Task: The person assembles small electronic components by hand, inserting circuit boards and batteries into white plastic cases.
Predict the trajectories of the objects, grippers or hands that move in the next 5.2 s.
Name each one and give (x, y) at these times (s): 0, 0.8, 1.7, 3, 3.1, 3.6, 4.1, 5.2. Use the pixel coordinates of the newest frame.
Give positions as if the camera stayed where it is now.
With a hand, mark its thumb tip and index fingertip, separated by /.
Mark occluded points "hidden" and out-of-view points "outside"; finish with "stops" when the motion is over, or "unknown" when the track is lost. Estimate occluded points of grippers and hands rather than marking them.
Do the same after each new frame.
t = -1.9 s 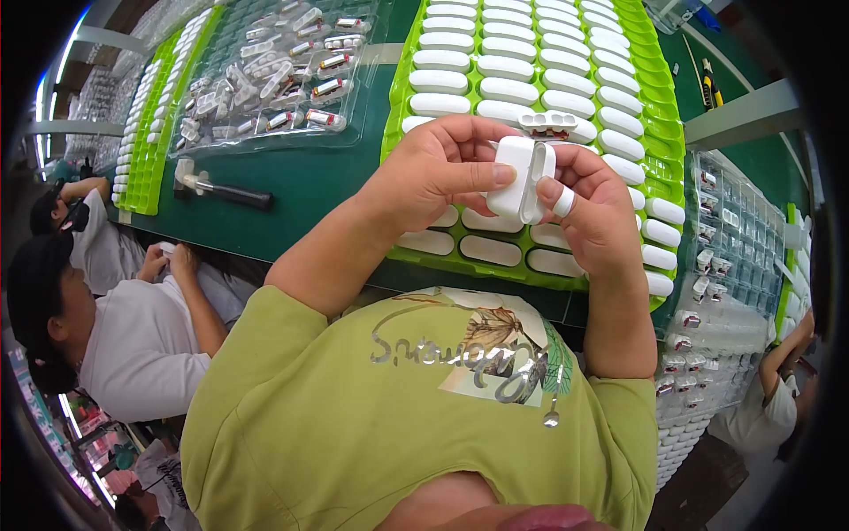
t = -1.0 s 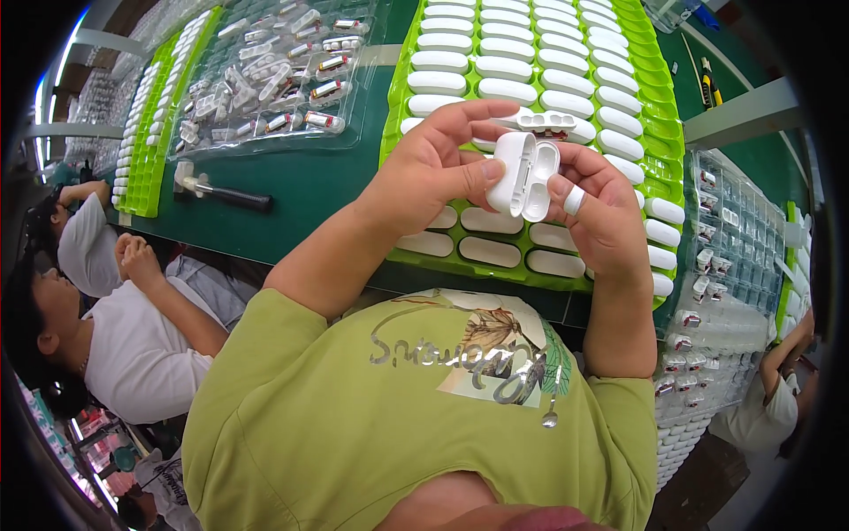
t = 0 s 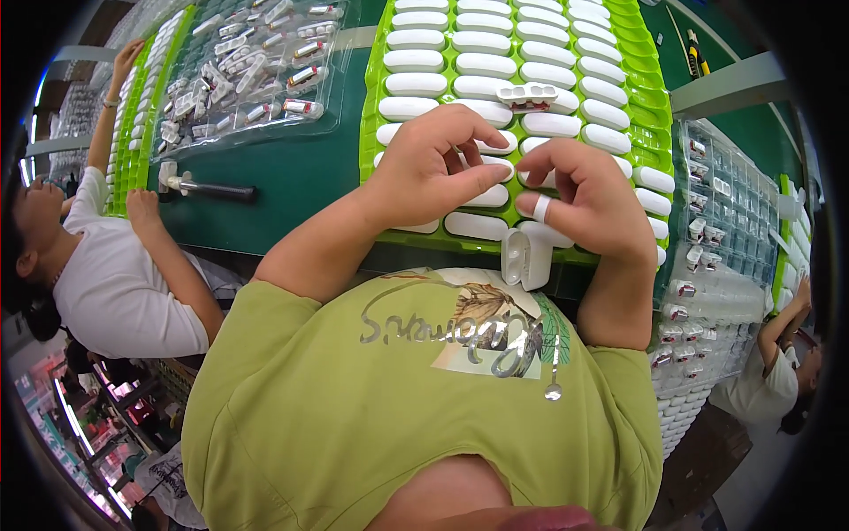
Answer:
white earbud case body: (536, 256) (550, 196) (555, 166) (538, 170) (547, 160) (528, 146) (522, 119) (489, 139)
white earbud case lid: (513, 258) (514, 231) (549, 282) (529, 121) (528, 117) (484, 94) (524, 170) (504, 172)
left hand: (500, 176)/(500, 148) (501, 176)/(497, 151) (521, 275)/(521, 269) (503, 125)/(501, 121) (503, 123)/(502, 116) (460, 77)/(465, 66) (513, 146)/(514, 143) (499, 137)/(476, 146)
right hand: (528, 197)/(531, 177) (541, 175)/(534, 166) (559, 130)/(552, 121) (544, 143)/(538, 109) (559, 131)/(552, 110) (538, 138)/(552, 140) (534, 133)/(539, 139) (517, 191)/(515, 143)

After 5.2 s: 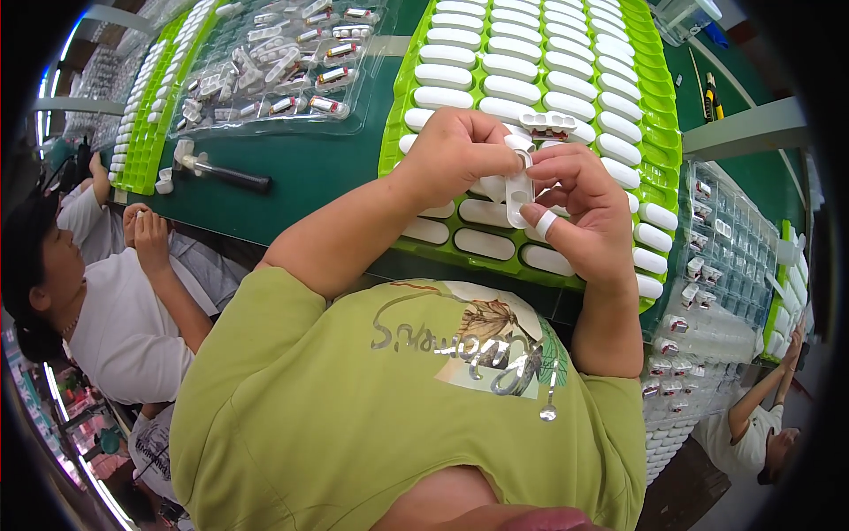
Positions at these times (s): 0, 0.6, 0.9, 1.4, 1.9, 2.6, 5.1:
white earbud case body: (508, 162) (504, 168) (500, 168) (509, 147) (511, 157) (528, 128) (524, 147)
white earbud case lid: (519, 195) (520, 192) (523, 185) (542, 169) (567, 165) (556, 168) (567, 165)
left hand: (517, 161)/(494, 167) (517, 161)/(499, 167) (513, 161)/(498, 166) (520, 143)/(510, 153) (518, 139)/(513, 155) (528, 180)/(535, 148) (519, 139)/(530, 117)
right hand: (529, 214)/(532, 168) (537, 209)/(536, 165) (545, 199)/(545, 161) (559, 177)/(545, 160) (556, 180)/(563, 133) (570, 170)/(564, 129) (586, 163)/(568, 133)

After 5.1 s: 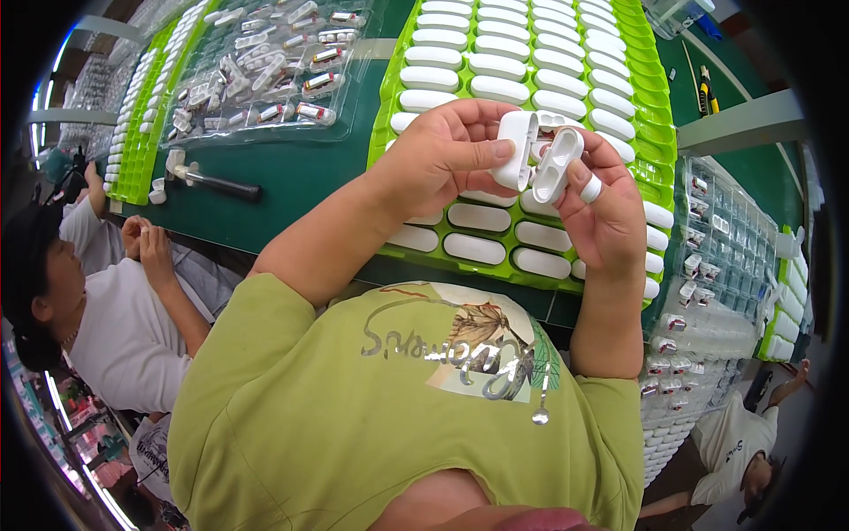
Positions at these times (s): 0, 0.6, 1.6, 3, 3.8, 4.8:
white earbud case body: (513, 149) (519, 165) (522, 134) (518, 133) (509, 127) (523, 164)
left hand: (507, 141)/(518, 117) (516, 159)/(525, 137) (525, 195)/(543, 143) (525, 186)/(532, 149) (509, 149)/(520, 132) (519, 160)/(525, 124)
right hand: (577, 163)/(559, 133) (563, 164)/(549, 138) (577, 160)/(556, 135) (570, 164)/(551, 138) (573, 161)/(556, 136) (557, 162)/(544, 140)

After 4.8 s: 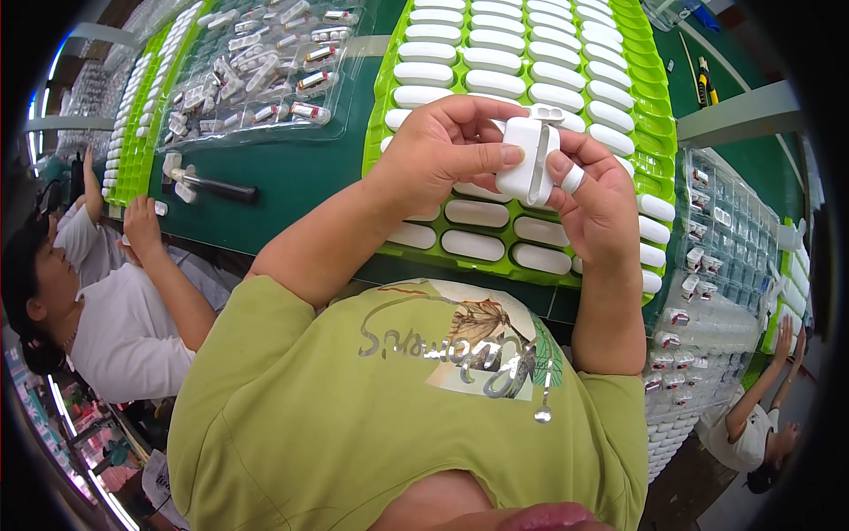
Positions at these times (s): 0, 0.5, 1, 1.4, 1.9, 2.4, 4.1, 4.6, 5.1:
white earbud case body: (520, 158) (518, 164) (521, 161) (519, 163) (503, 155) (503, 156) (507, 155) (511, 157) (513, 168)
left hand: (516, 154)/(521, 117) (512, 159)/(518, 124) (509, 160)/(528, 116) (514, 165)/(527, 120) (509, 148)/(524, 113) (522, 184)/(537, 142) (509, 139)/(522, 122) (511, 139)/(518, 123) (511, 148)/(513, 130)
right hand: (555, 156)/(541, 134) (551, 155)/(531, 137) (552, 157)/(542, 132) (545, 161)/(540, 130) (576, 147)/(549, 125) (572, 152)/(546, 129) (562, 148)/(544, 127) (550, 151)/(538, 131) (540, 157)/(529, 138)

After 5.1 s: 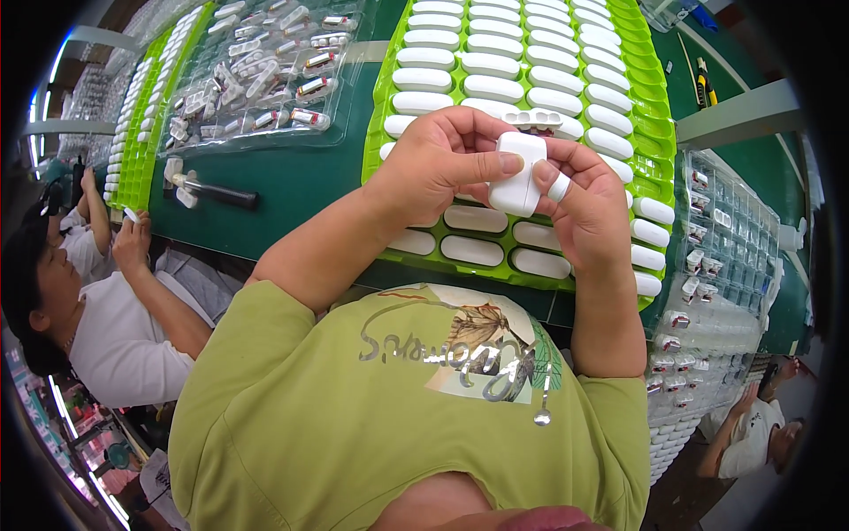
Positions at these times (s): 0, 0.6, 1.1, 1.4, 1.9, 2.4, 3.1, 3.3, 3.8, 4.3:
white earbud case body: (512, 173) (504, 157) (511, 158) (511, 159) (514, 163) (517, 163) (505, 130) (469, 82) (262, 22) (190, 56)
white earbud case lid: (536, 177) (536, 166) (543, 161) (543, 162) (544, 158) (547, 160) (537, 135) (499, 76) (274, 7) (193, 50)
left hand: (510, 154)/(512, 134) (498, 135)/(515, 123) (518, 206)/(529, 111) (521, 206)/(530, 115) (524, 213)/(531, 118) (524, 214)/(529, 119) (524, 178)/(515, 92) (498, 115)/(480, 46) (282, 24)/(264, 14) (207, 56)/(186, 66)
right hand: (539, 161)/(528, 142) (558, 156)/(538, 131) (542, 167)/(542, 129) (548, 167)/(537, 135) (533, 185)/(525, 139) (538, 189)/(520, 143) (561, 175)/(537, 134) (577, 164)/(555, 130) (579, 159)/(555, 136) (582, 160)/(556, 145)

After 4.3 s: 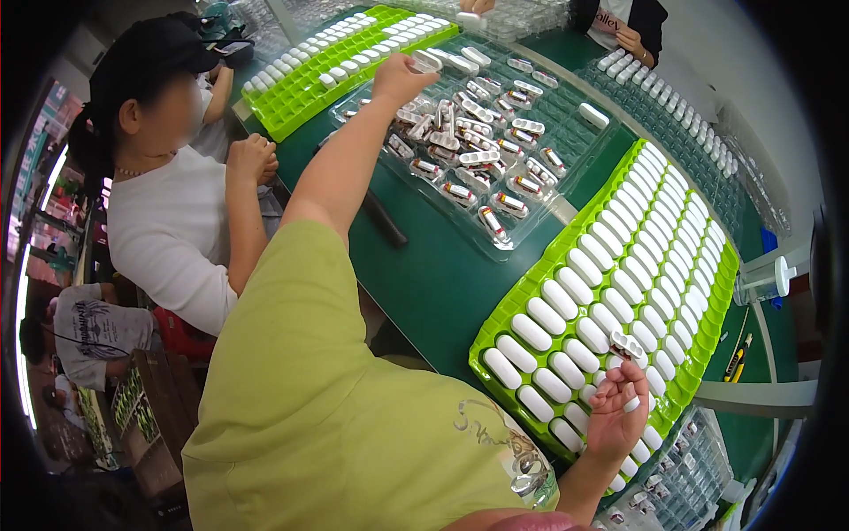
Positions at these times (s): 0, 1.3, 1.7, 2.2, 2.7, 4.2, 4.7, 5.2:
white earbud case body: (423, 62) (411, 65) (449, 59) (449, 59) (449, 59) (449, 59) hidden hidden
white earbud case lid: (428, 60) (414, 63) (452, 57) (452, 57) (452, 57) (452, 57) hidden hidden
white insert with battery and circuit board: (626, 346) (626, 346) (626, 346) (626, 346) (633, 326) hidden hidden (607, 383)
white earbud case with hinged lid: (593, 115) (593, 115) (593, 115) (593, 115) (593, 115) (626, 143) (615, 364) (615, 393)
left hand: (437, 78)/(411, 65) (423, 76)/(395, 60) (458, 80)/(450, 69) (622, 315)/(630, 289) (629, 339)/(641, 315) (617, 152)/(612, 142) (608, 377)/(621, 365) (585, 414)/(652, 375)
right hand: (635, 385)/(625, 364) (625, 388)/(619, 369) (612, 379)/(612, 362) (576, 380)/(578, 374) (595, 379)/(597, 378) (590, 389)/(596, 384) (630, 366)/(636, 345) (648, 388)/(652, 360)

